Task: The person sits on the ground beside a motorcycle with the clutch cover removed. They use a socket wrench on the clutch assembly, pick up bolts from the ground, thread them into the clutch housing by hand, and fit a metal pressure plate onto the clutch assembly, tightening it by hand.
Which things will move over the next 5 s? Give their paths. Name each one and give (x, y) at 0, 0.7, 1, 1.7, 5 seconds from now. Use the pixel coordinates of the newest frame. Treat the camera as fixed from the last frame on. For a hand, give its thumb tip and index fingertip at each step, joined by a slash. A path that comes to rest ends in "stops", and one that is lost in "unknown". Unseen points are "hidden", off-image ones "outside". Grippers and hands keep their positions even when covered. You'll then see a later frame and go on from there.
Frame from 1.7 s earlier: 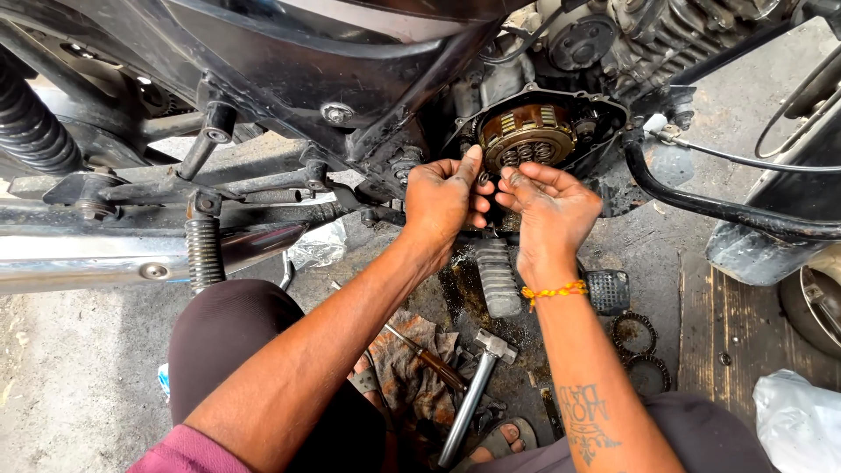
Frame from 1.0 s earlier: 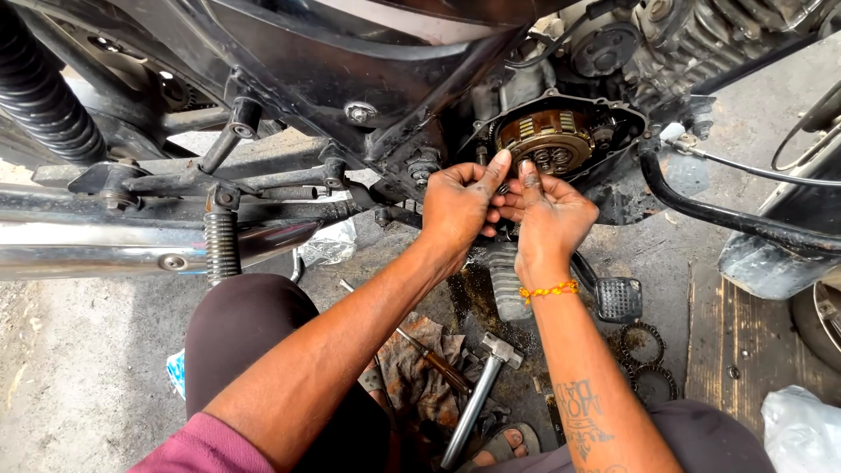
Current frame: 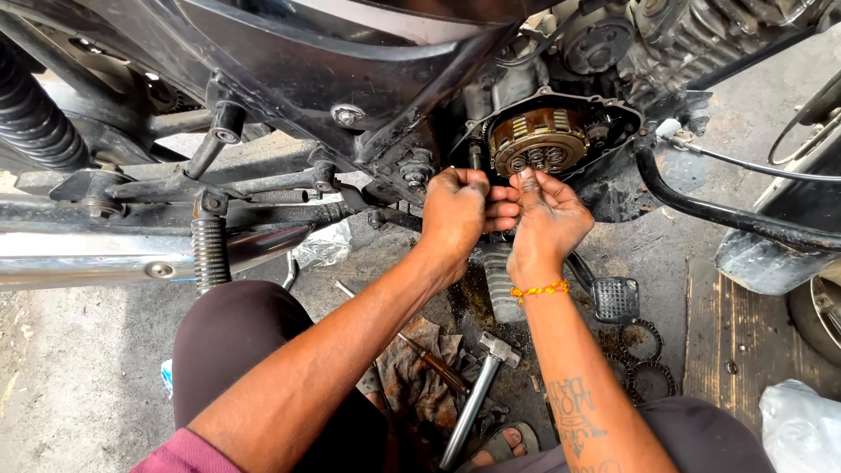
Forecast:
left hand: (481, 179)/(486, 178) (512, 169)/(501, 206) (506, 173)/(506, 201) (511, 188)/(514, 179) unknown
right hand: (523, 174)/(529, 174) (515, 200)/(512, 190) (546, 188)/(546, 185) (542, 176)/(541, 177) outside

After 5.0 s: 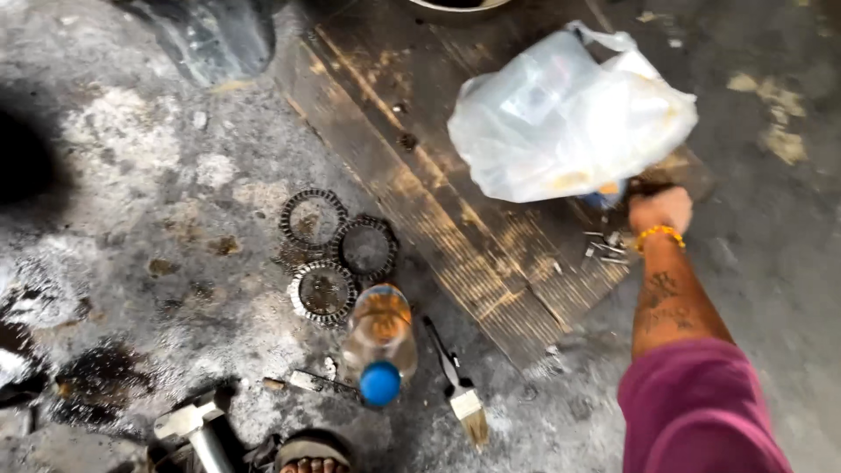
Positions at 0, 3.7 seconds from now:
right hand: (640, 177)/(655, 188) (570, 158)/(592, 147)

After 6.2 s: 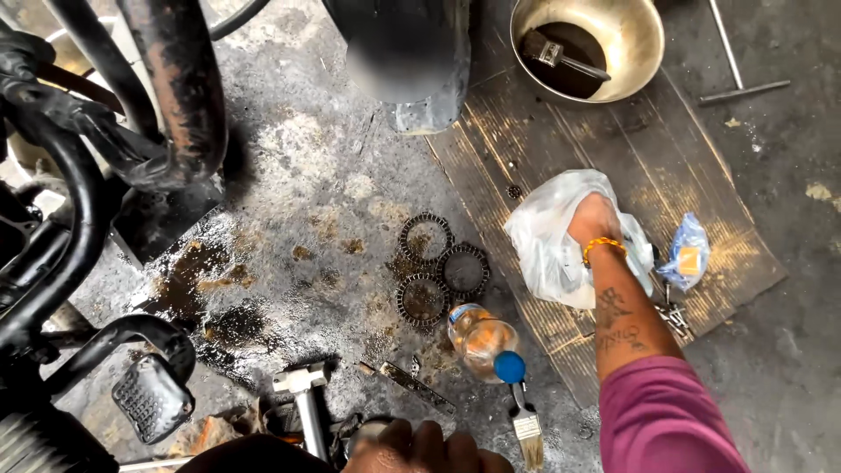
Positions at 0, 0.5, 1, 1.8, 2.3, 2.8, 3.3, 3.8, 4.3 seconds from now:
white plastic bag: (568, 236) (581, 234) (594, 237) (601, 248) (606, 255) (613, 268) (628, 293) stops
bunch of steel bolts: (673, 318) (673, 318) (673, 318) (673, 318) hidden hidden hidden hidden outside
right hand: (573, 208)/(584, 208) (595, 190)/(597, 193) (655, 187)/(635, 190) (767, 248)/(739, 245) unknown

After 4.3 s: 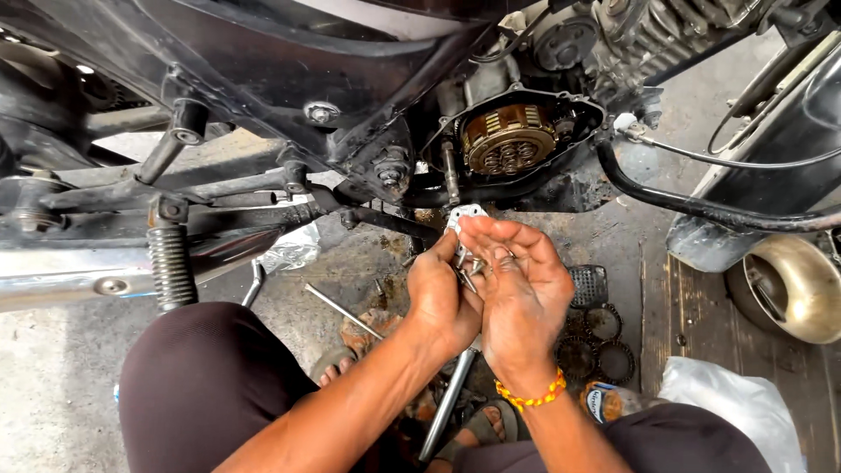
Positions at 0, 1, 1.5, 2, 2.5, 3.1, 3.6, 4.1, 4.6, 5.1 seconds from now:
silver metal pressure plate: (467, 218) (507, 209) (506, 210) (516, 210) (521, 211) (521, 186) (521, 179) (517, 173) stops
steel bolt: hidden hidden hidden hidden (527, 204) (530, 179) stops
left hand: (450, 229)/(468, 232) (495, 198)/(513, 217) (498, 205)/(507, 213) (508, 207)/(514, 212) (517, 220)/(515, 206) (509, 198)/(501, 185) (511, 187)/(488, 192) (509, 181)/(489, 182) (505, 179)/(483, 188) (505, 180)/(480, 197)
right hand: (498, 245)/(497, 224) (540, 220)/(544, 214) (517, 233)/(524, 228) (517, 228)/(534, 222) (528, 222)/(537, 206) (529, 194)/(540, 178) (527, 187)/(541, 174) (521, 186)/(533, 181) stops

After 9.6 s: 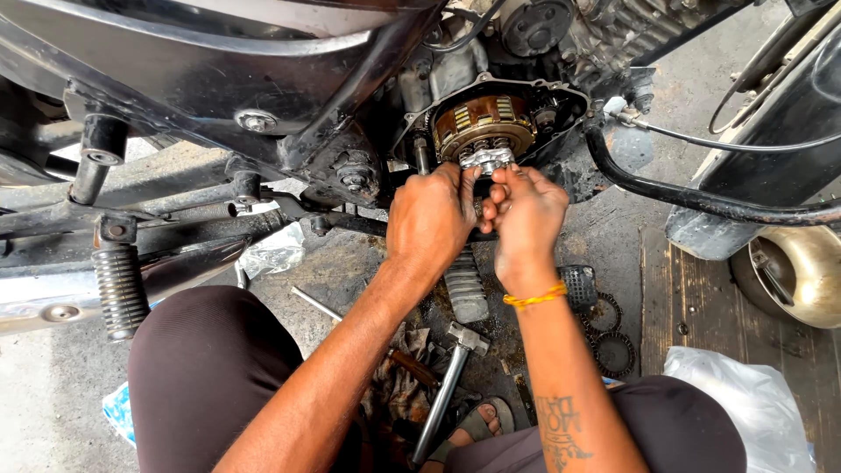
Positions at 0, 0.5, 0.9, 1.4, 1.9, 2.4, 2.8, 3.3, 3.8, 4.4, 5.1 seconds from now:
steel bolt: hidden hidden hidden (469, 217) (497, 171) (497, 175) (491, 174) (493, 167) hidden hidden hidden
left hand: (477, 170)/(456, 191) (465, 166)/(461, 189) (448, 189)/(465, 188) (462, 192)/(486, 179) (447, 178)/(461, 182) (471, 183)/(459, 188) (470, 179)/(462, 183) stops
right hand: (512, 166)/(502, 178) (508, 173)/(492, 184) (473, 203)/(483, 195) (465, 228)/(479, 211) (494, 180)/(501, 174) (501, 179)/(506, 177) (489, 185)/(497, 168) (489, 177)/(498, 165) (489, 171)/(496, 171) (491, 168)/(500, 168) (498, 161)/(487, 178)

